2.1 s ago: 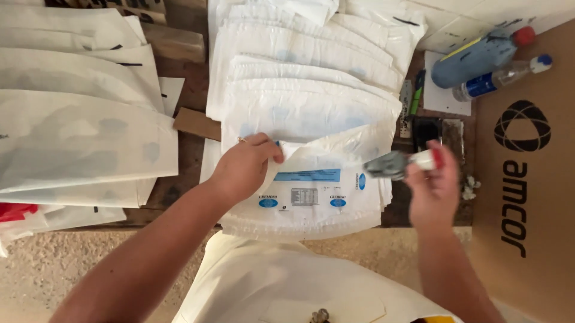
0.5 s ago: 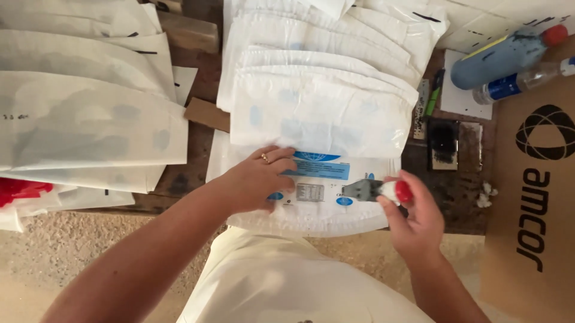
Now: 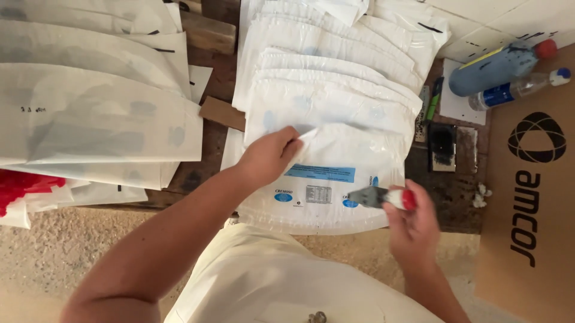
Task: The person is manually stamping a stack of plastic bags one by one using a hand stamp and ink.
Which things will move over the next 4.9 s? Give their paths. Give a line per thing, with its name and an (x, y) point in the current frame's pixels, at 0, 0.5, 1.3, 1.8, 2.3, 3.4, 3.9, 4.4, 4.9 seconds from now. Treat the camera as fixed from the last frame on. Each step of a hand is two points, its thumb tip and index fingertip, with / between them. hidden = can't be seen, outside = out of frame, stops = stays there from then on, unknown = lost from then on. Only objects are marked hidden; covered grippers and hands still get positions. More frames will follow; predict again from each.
hand stamp with red knob: (382, 197) (388, 169) (367, 191) (409, 163) (480, 141) (368, 175) (421, 155) (477, 136) (467, 130)
white printed plastic bag: (332, 146) (328, 129) hidden hidden hidden hidden hidden hidden hidden
white printed plastic bag: (319, 197) (322, 179) (344, 130) (330, 140) (330, 140) hidden hidden hidden hidden
white printed plastic bag: hidden hidden (319, 191) (319, 191) (325, 191) (338, 132) (329, 132) (329, 132) hidden
white printed plastic bag: hidden hidden hidden hidden hidden (322, 187) (324, 178) (329, 177) (333, 145)
left hand: (296, 145)/(296, 145) (288, 208)/(296, 192) (300, 121)/(299, 119) (295, 205)/(297, 193) (306, 220)/(321, 195) (330, 148)/(327, 99) (304, 194)/(304, 185) (313, 172)/(312, 183) (310, 146)/(310, 150)
right hand: (385, 207)/(408, 185) (394, 181)/(417, 157) (367, 198)/(389, 178) (414, 173)/(442, 149) (484, 147)/(505, 128) (367, 183)/(385, 163) (429, 159)/(458, 138) (482, 142)/(504, 123) (471, 134)/(489, 116)

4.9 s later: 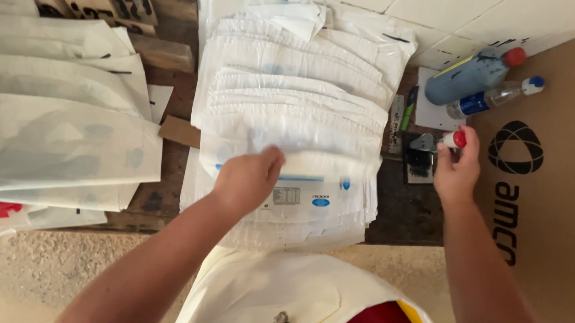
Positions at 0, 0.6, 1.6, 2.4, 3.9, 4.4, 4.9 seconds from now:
hand stamp with red knob: (438, 142) (321, 189) (438, 144) (344, 197) (364, 181) (456, 148) (439, 146)
white printed plastic bag: (296, 161) (296, 145) hidden hidden hidden hidden hidden
white printed plastic bag: (289, 199) (289, 199) (303, 149) (297, 144) hidden hidden hidden
white printed plastic bag: hidden hidden hidden hidden (283, 193) (296, 198) (301, 189)
left hand: (270, 163)/(272, 167) (271, 213)/(290, 180) (274, 166)/(272, 171) (270, 217)/(293, 178) (256, 236)/(278, 210) (268, 240)/(280, 219) (279, 195)/(274, 197)
right hand: (442, 146)/(460, 128) (319, 195)/(331, 174) (444, 148)/(461, 129) (343, 210)/(356, 187) (370, 187)/(394, 160) (462, 153)/(484, 133) (445, 153)/(461, 132)

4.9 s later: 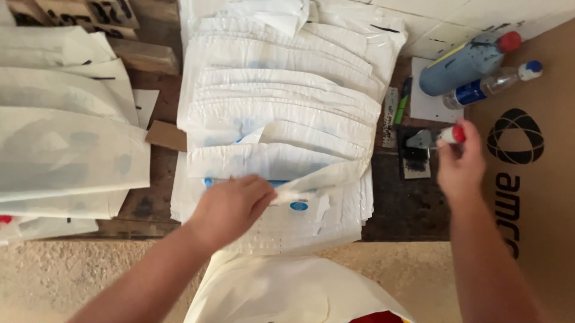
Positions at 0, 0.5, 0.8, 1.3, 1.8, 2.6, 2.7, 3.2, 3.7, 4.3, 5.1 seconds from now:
hand stamp with red knob: (436, 137) (356, 183) (302, 184) (359, 175) (305, 183) (443, 138) (432, 138) (446, 129) (292, 208) (351, 208) (434, 137)
white printed plastic bag: (292, 188) (274, 129) (235, 141) (235, 141) hidden hidden hidden hidden hidden hidden hidden
white printed plastic bag: hidden (250, 208) (250, 208) (269, 197) (247, 164) (270, 142) (270, 142) hidden hidden hidden hidden
white printed plastic bag: hidden hidden hidden hidden hidden (281, 190) (282, 188) (283, 156) (264, 155) (264, 155) hidden
white printed plastic bag: hidden hidden hidden hidden hidden hidden hidden (270, 208) (270, 208) (270, 200) (283, 147)
left hand: (270, 195)/(265, 198) (258, 110)/(262, 101) (277, 170)/(291, 166) (261, 195)/(259, 193) (277, 197)/(285, 184) (254, 201)/(252, 199) (253, 194)/(251, 193) (257, 167)/(253, 143) (241, 229)/(262, 198) (252, 192)/(243, 196) (255, 162)/(251, 138)
right hand: (441, 145)/(458, 122) (366, 187)/(385, 158) (296, 190)/(307, 170) (370, 180)/(394, 155) (298, 191)/(306, 168) (450, 143)/(469, 122) (439, 142)/(454, 122) (453, 129)/(475, 110) (293, 215)/(302, 196) (364, 216)/(382, 186) (440, 143)/(457, 121)

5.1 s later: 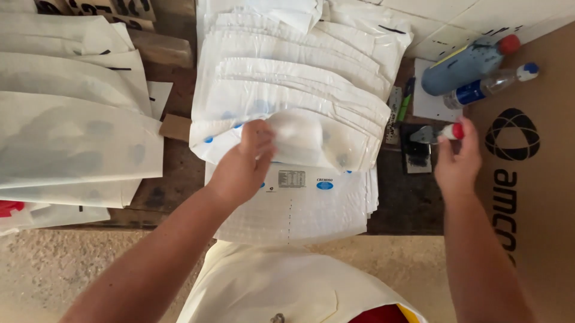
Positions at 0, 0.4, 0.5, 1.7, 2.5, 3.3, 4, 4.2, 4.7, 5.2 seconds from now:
hand stamp with red knob: (438, 134) (435, 134) (439, 129) (330, 155) (450, 128) (452, 129) (350, 144) (389, 128) (438, 125) (440, 123)
white printed plastic bag: (294, 184) (294, 184) (294, 184) (294, 184) (299, 180) (310, 145) (277, 145) (277, 145) hidden hidden
white printed plastic bag: hidden hidden hidden hidden hidden (298, 185) (298, 185) (299, 184) (312, 154) (304, 142)
left hand: (270, 153)/(266, 130) (275, 190)/(283, 148) (274, 191)/(281, 152) (273, 202)/(292, 176) (279, 181)/(276, 185) (287, 134)/(281, 139) (280, 206)/(291, 185) (285, 193)/(287, 188) (288, 147)/(282, 154) (285, 185)/(301, 148)
right hand: (443, 139)/(459, 118) (442, 138)/(456, 117) (445, 132)/(461, 111) (330, 158)/(339, 132) (455, 133)/(473, 113) (462, 132)/(487, 106) (358, 144)/(369, 115) (398, 129)/(418, 103) (443, 130)/(457, 108) (444, 127)/(459, 103)

